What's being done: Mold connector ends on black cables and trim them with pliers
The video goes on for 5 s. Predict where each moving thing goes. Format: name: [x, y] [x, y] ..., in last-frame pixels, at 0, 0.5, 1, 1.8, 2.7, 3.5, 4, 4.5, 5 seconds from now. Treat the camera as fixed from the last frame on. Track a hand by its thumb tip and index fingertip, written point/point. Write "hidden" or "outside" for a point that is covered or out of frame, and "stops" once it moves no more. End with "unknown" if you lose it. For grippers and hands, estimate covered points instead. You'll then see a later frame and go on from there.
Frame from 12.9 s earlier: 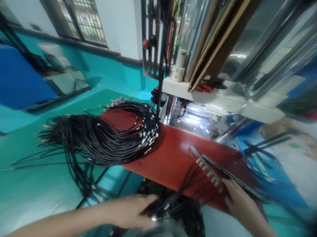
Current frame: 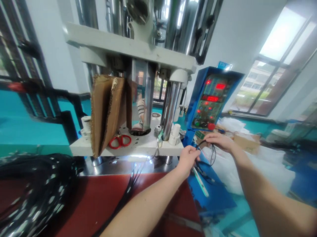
few loose black cables: [204, 150] [218, 202] outside outside outside outside outside [128, 229] hidden
left hand: [200, 151]/[197, 153] [207, 215]/[191, 215] outside [97, 187]/[99, 190] [112, 196]/[114, 199] [121, 203]/[122, 206] [125, 198]/[124, 209] [142, 204]/[139, 209] [137, 169]/[136, 172]
right hand: [206, 140]/[204, 141] [230, 154]/[225, 155] [153, 221]/[156, 206] outside [125, 184]/[124, 187] [130, 182]/[133, 189] [166, 189]/[167, 181] [218, 212]/[215, 224] [175, 207]/[175, 230]

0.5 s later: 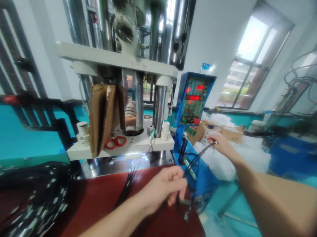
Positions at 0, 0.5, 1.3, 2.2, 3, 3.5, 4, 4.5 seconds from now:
few loose black cables: [192, 168] outside [62, 226] [74, 212] [88, 209] [101, 210] [131, 203] [98, 205]
left hand: [187, 179]/[177, 183] [89, 234]/[110, 217] [101, 179]/[103, 182] [115, 183]/[117, 187] [123, 188]/[124, 191] [126, 184]/[126, 194] [141, 187]/[138, 192] [135, 154]/[134, 158]
right hand: [211, 142]/[208, 143] [150, 194]/[152, 185] [94, 223]/[77, 226] [125, 174]/[124, 178] [129, 172]/[132, 178] [160, 174]/[161, 169] [204, 188]/[202, 199] [166, 182]/[167, 198]

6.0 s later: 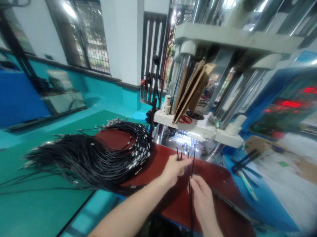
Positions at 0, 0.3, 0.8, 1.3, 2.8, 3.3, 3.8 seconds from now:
few loose black cables: [189, 174] [189, 175] [188, 175] [186, 176] hidden hidden outside
right hand: [191, 179]/[189, 178] [190, 179]/[189, 183] [189, 178]/[187, 185] [186, 180]/[185, 190] unknown

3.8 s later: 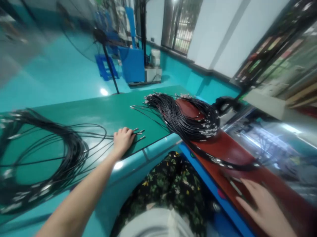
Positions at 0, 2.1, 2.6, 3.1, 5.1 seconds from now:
bundle of black cables with white labels: [230, 166] [249, 168] [256, 165] [271, 183] hidden
few loose black cables: [124, 140] hidden hidden hidden [145, 133]
left hand: [135, 135]/[133, 134] [275, 159]/[277, 164] [281, 151]/[283, 157] [296, 168]/[304, 176] [178, 93]/[176, 94]

